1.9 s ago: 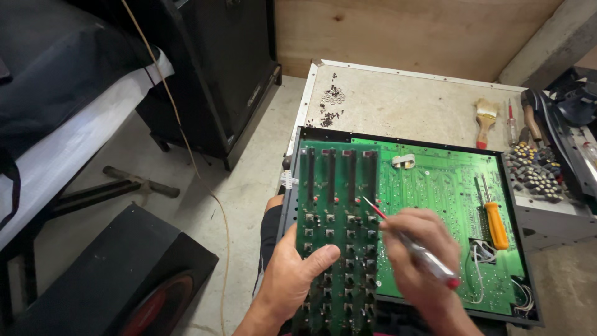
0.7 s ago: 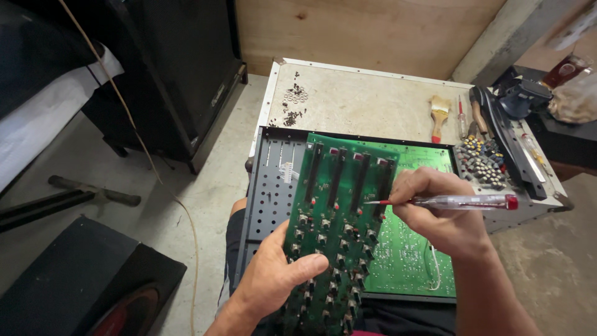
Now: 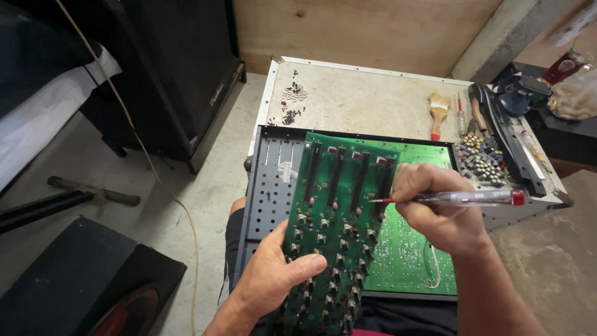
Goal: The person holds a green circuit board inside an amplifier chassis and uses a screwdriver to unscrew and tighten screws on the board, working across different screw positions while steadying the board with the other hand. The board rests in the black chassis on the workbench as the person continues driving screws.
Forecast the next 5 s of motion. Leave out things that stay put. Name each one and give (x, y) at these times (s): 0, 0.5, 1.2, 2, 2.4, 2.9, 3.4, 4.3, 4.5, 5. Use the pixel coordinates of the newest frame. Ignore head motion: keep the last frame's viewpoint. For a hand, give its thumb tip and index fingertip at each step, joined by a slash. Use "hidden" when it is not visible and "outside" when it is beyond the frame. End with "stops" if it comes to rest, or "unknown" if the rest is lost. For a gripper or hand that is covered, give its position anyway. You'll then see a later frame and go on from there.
dark green circuit board with faders: (335, 235) (333, 236) (329, 236) (322, 235) (318, 233) (316, 235) (314, 237) stops
clear-handled screwdriver with red cap: (448, 199) (442, 207) (435, 214) (424, 209) (407, 221) (413, 230) (398, 238) (386, 251) (384, 250) (373, 245)
left hand: (319, 260)/(322, 224) (317, 260)/(320, 221) (313, 259)/(318, 222) (309, 258)/(316, 220) (304, 253)/(312, 218) (303, 255)/(309, 222) (302, 257)/(308, 221) stops
right hand: (405, 207)/(405, 204) (398, 210)/(400, 204) (392, 211)/(394, 206) (383, 205)/(389, 202) (368, 209)/(378, 207) (374, 212)/(385, 208) (360, 212)/(373, 210) (345, 212)/(369, 212) (342, 211)/(366, 211) (336, 206)/(352, 210)

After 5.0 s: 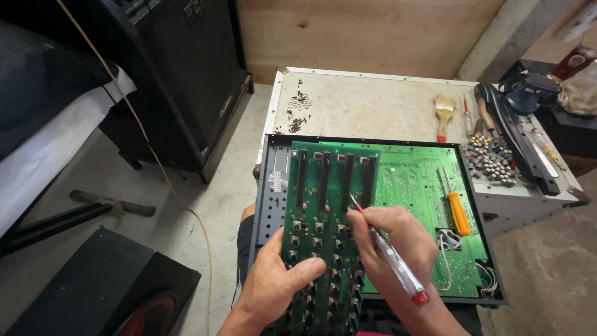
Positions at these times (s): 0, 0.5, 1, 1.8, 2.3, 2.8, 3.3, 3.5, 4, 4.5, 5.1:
dark green circuit board with faders: (328, 240) (330, 238) (328, 239) (321, 242) stops
clear-handled screwdriver with red cap: (388, 249) (408, 243) (417, 230) (414, 214) (411, 217) (399, 220) (402, 218) (402, 228) (402, 247) (400, 245) (395, 244)
left hand: (320, 262)/(321, 229) (321, 257)/(323, 226) (318, 262)/(323, 227) (312, 252)/(314, 227) (314, 251)/(317, 225) (319, 252)/(317, 227) (317, 250)/(315, 226) (313, 247)/(313, 223) (313, 249)/(311, 222) stops
right hand: (352, 213)/(367, 216) (377, 217)/(389, 207) (385, 207)/(394, 205) (390, 202)/(391, 195) (386, 203)/(389, 197) (373, 205)/(379, 202) (377, 203)/(381, 199) (377, 214)/(383, 207) (377, 238)/(381, 229) (371, 238)/(374, 230) (367, 236)/(371, 228)

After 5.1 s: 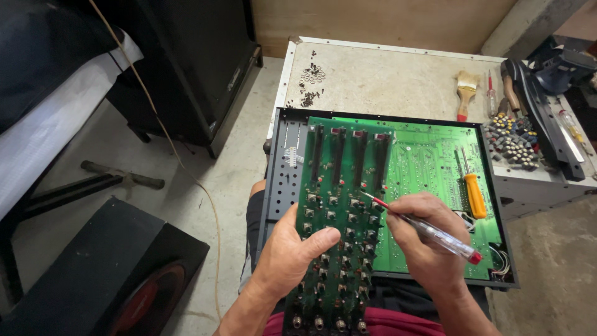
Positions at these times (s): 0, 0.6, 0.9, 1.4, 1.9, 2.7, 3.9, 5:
clear-handled screwdriver with red cap: (421, 226) (431, 206) (462, 211) (454, 213) (453, 213) (454, 215) (433, 225) (430, 228)
right hand: (390, 217)/(396, 209) (405, 209)/(406, 198) (427, 210)/(432, 200) (421, 212)/(423, 204) (419, 210)/(422, 203) (420, 214)/(424, 206) (401, 222)/(407, 212) (410, 224)/(410, 210)

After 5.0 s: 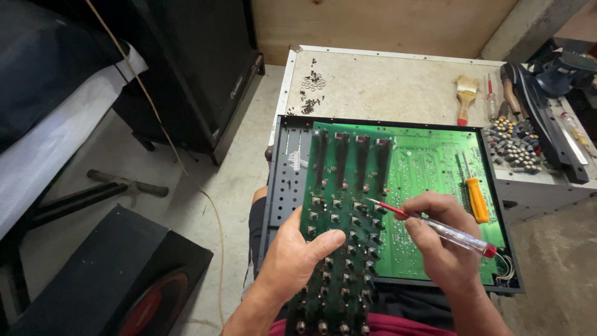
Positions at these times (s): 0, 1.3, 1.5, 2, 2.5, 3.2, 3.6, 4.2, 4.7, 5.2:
clear-handled screwdriver with red cap: (432, 226) (433, 229) (430, 235) (423, 232) (436, 233) (439, 235) (438, 232) (441, 231) (442, 234) (459, 234)
right hand: (412, 223)/(411, 209) (408, 219)/(410, 214) (402, 222)/(409, 216) (399, 219)/(405, 213) (413, 223)/(417, 217) (413, 223)/(418, 218) (410, 220)/(415, 214) (420, 221)/(423, 219) (418, 223)/(421, 220) (437, 221)/(441, 219)

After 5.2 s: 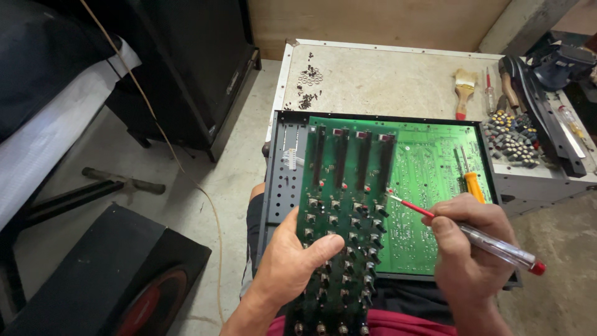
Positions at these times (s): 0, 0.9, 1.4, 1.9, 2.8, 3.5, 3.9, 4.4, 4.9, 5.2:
dark green circuit board with faders: (343, 228) (352, 230) (354, 230) stops
clear-handled screwdriver with red cap: (465, 231) (453, 244) (455, 247) (451, 239) (449, 241) (442, 231) (444, 230) (446, 220) (453, 225) (446, 228)
left hand: (337, 240)/(337, 204) (346, 250)/(344, 210) stops
right hand: (442, 218)/(447, 215) (415, 229)/(417, 225) (415, 230)/(416, 227) (411, 226)/(412, 221) (412, 229)/(415, 220) (403, 225)/(405, 217) (407, 224)/(409, 215) (415, 217)/(415, 206) (419, 223)/(422, 213) (411, 226)/(411, 217)

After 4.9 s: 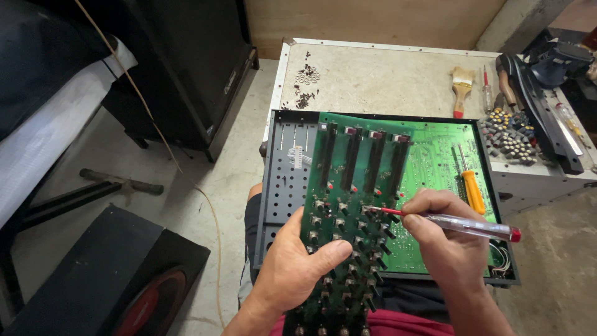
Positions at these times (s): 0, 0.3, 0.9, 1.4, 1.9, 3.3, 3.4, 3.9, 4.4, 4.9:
clear-handled screwdriver with red cap: (443, 221) (436, 224) (428, 228) (422, 233) (419, 228) (412, 224) (414, 227) (416, 229) (419, 229) (412, 230)
right hand: (410, 219)/(413, 210) (402, 222)/(403, 214) (396, 223)/(398, 214) (391, 223)/(399, 215) (387, 219)/(397, 210) (381, 215)/(390, 208) (383, 218)/(390, 210) (382, 219)/(391, 213) (387, 218)/(397, 210) (380, 219)/(389, 210)

